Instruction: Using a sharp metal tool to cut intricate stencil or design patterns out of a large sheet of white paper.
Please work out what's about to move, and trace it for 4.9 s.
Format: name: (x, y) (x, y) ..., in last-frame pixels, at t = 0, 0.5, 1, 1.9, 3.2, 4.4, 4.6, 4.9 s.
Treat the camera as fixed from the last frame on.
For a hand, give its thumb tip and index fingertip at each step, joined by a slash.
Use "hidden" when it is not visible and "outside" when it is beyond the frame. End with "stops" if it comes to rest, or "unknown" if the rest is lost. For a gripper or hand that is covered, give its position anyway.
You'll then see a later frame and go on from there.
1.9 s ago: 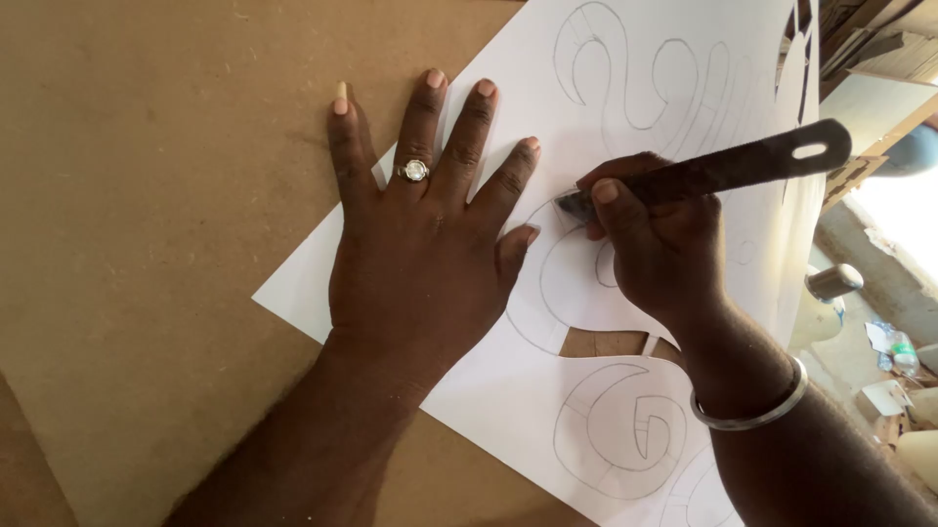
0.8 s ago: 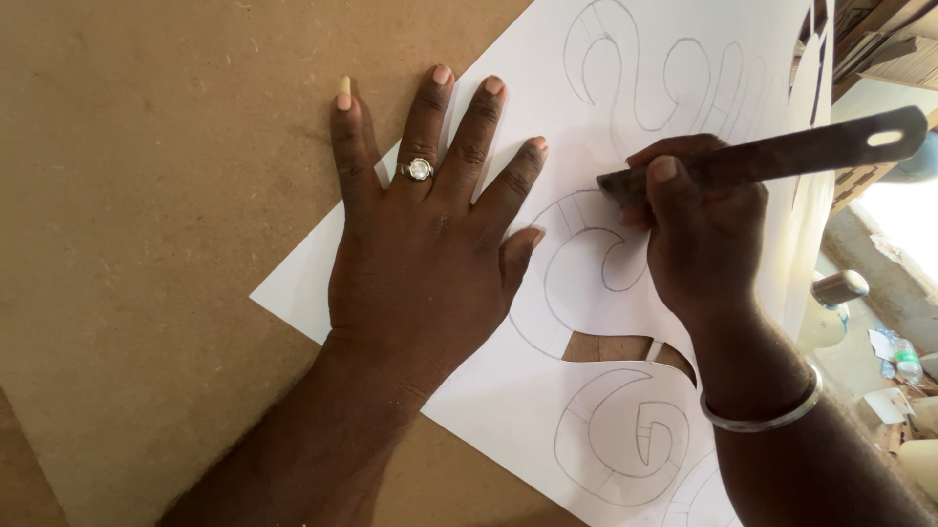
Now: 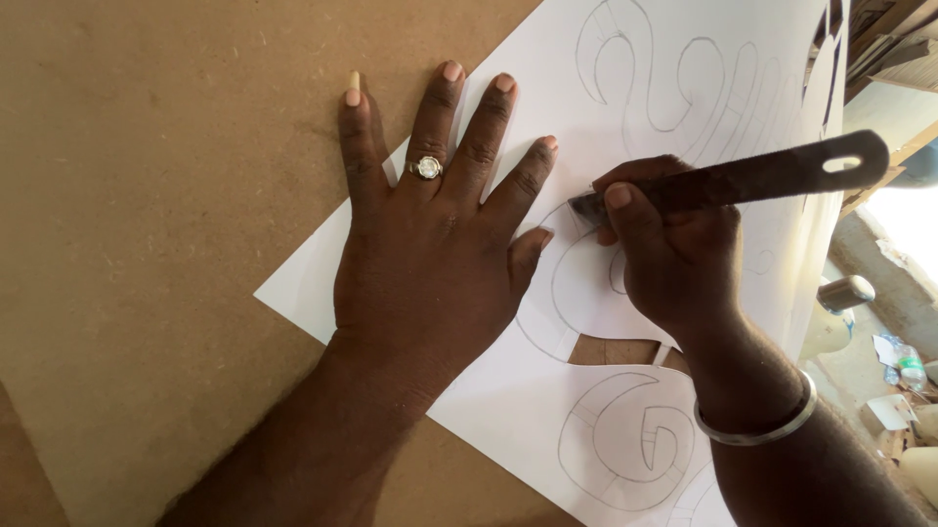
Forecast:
flat metal cutting blade: (731, 180) (725, 182) (713, 163) (740, 204) (701, 210) (707, 282) stops
right hand: (619, 185)/(606, 188) (610, 189)/(598, 193) (592, 190)/(591, 211) (623, 217)/(610, 224) (592, 240)/(591, 249) (619, 258)/(594, 259) (613, 256)/(592, 258) (607, 257)/(585, 260)

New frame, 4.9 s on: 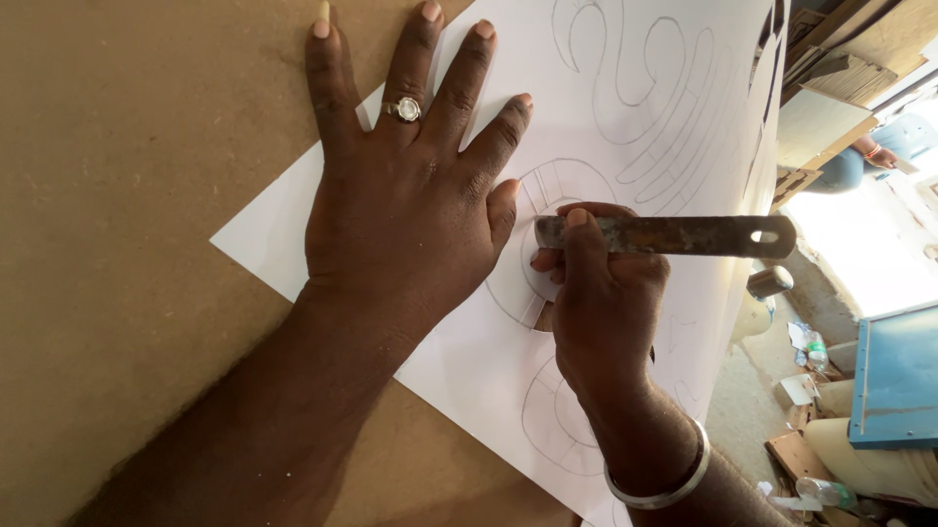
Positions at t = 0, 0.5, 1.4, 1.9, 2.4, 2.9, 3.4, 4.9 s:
flat metal cutting blade: (667, 234) (665, 236) (656, 244) (655, 258) (660, 271) (662, 258) (682, 231) (684, 205)
left hand: (517, 186)/(518, 99) (518, 182)/(517, 95) (520, 175)/(511, 96) (516, 179)/(508, 98) (517, 174)/(507, 98) (469, 175)/(466, 92) (522, 158)/(515, 67) (522, 143)/(505, 71)
right hand: (578, 216)/(557, 219) (572, 224)/(550, 234) (559, 243)/(545, 252) (560, 262)/(547, 264) (562, 275)/(556, 269) (573, 273)/(570, 279) (605, 204)/(588, 196) (593, 177)/(563, 183)

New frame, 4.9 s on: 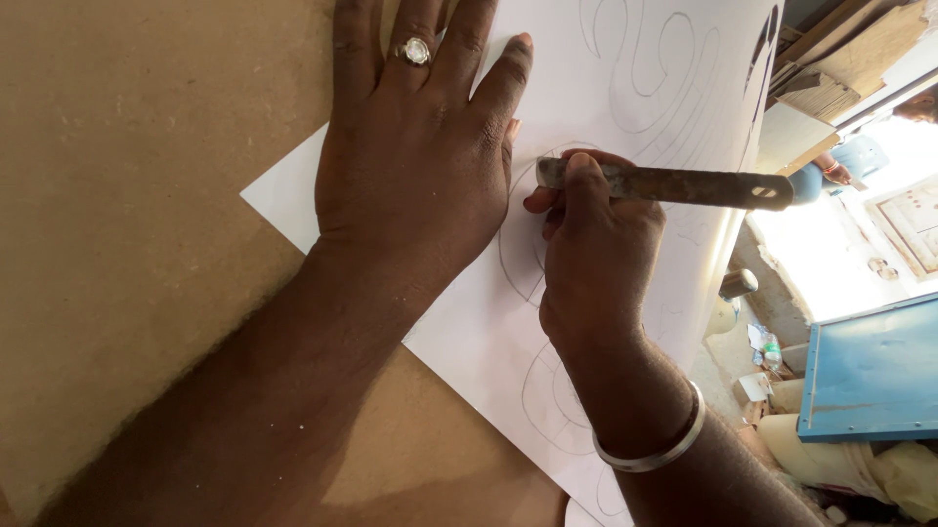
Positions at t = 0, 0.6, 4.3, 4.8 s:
flat metal cutting blade: (665, 184) (648, 188) (651, 226) (655, 213)
right hand: (582, 158)/(553, 163) (558, 178)/(535, 179) (553, 249)/(544, 250) (558, 246)/(547, 243)

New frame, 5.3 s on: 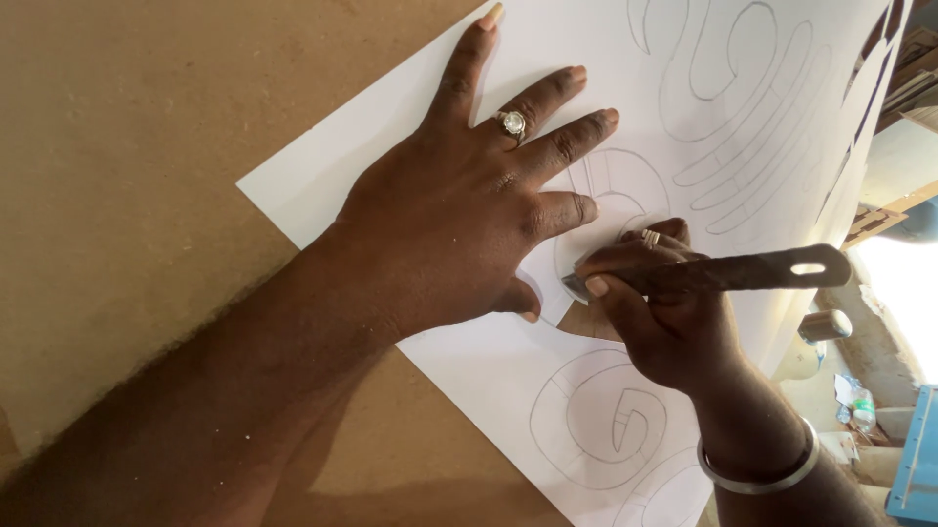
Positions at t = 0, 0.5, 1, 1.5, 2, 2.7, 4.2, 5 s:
flat metal cutting blade: (709, 274) (707, 268) (715, 315) (694, 330) (694, 322) (693, 329) (684, 340) (735, 342)
curved white paper cutout: hidden hidden hidden hidden hidden hidden (546, 273) (632, 172)
left hand: (520, 314)/(573, 213) (525, 317)/(581, 210) (517, 317)/(565, 242) (524, 318)/(569, 238) (524, 316)/(567, 238) (526, 315)/(567, 242) (523, 324)/(561, 247) (609, 180)/(599, 155)
right hand: (597, 281)/(588, 279) (596, 285)/(589, 289) (619, 290)/(604, 284) (612, 296)/(592, 291) (604, 292)/(582, 291) (611, 293)/(591, 291) (609, 312)/(587, 303) (655, 288)/(651, 269)

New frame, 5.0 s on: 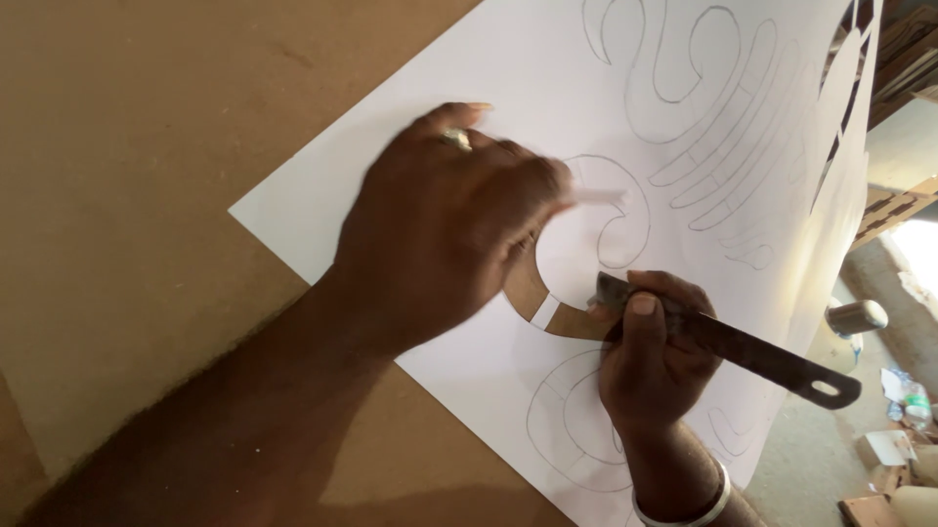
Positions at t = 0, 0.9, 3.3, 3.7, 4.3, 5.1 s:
flat metal cutting blade: (727, 341) (727, 330) (674, 276) (664, 311) (688, 360) (674, 331)
curved white paper cutout: (589, 196) (616, 260) hidden hidden hidden hidden
left hand: (569, 206)/(557, 185) (540, 184)/(537, 165) unknown
right hand: (646, 296)/(640, 278) (625, 277)/(613, 265) (591, 228)/(584, 208) (564, 267)/(558, 252) (595, 324)/(592, 309) (585, 290)/(580, 279)

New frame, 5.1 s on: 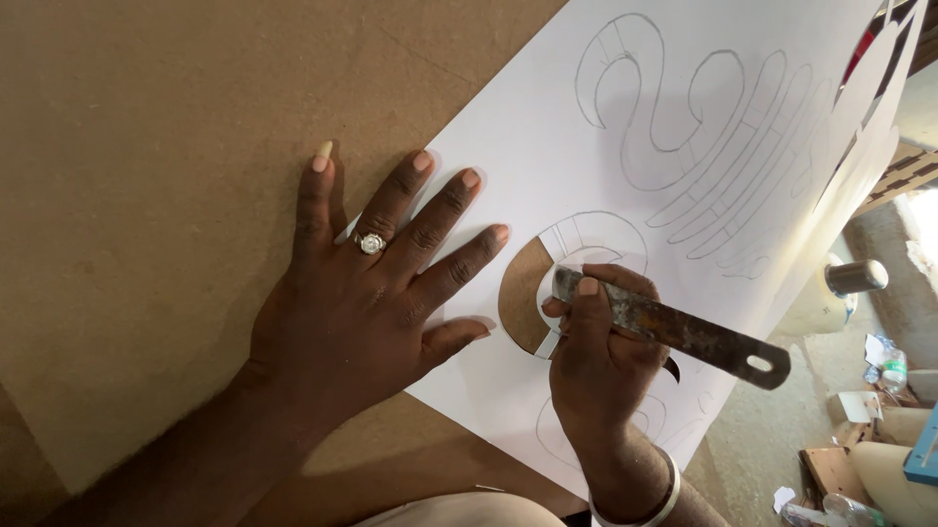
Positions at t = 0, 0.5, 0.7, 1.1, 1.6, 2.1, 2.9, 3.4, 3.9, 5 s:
flat metal cutting blade: (671, 326) (670, 321) (673, 317) (666, 319) (661, 322) (658, 329) (650, 341) (643, 351) (672, 352) (807, 343)
left hand: (488, 340)/(496, 232) (488, 338)/(499, 232) (488, 337)/(501, 233) (485, 335)/(500, 228) (482, 340)/(495, 233) (482, 343)/(494, 232) (480, 338)/(497, 227) (480, 337)/(497, 226) (481, 333)/(498, 222) (488, 320)/(474, 228)
right hand: (591, 283)/(587, 273) (589, 281)/(582, 273) (591, 279)/(579, 273) (585, 279)/(574, 274) (578, 287)/(570, 280) (573, 291)/(568, 288) (563, 305)/(559, 296) (558, 312)/(549, 302) (586, 310)/(581, 296) (764, 301)/(747, 274)

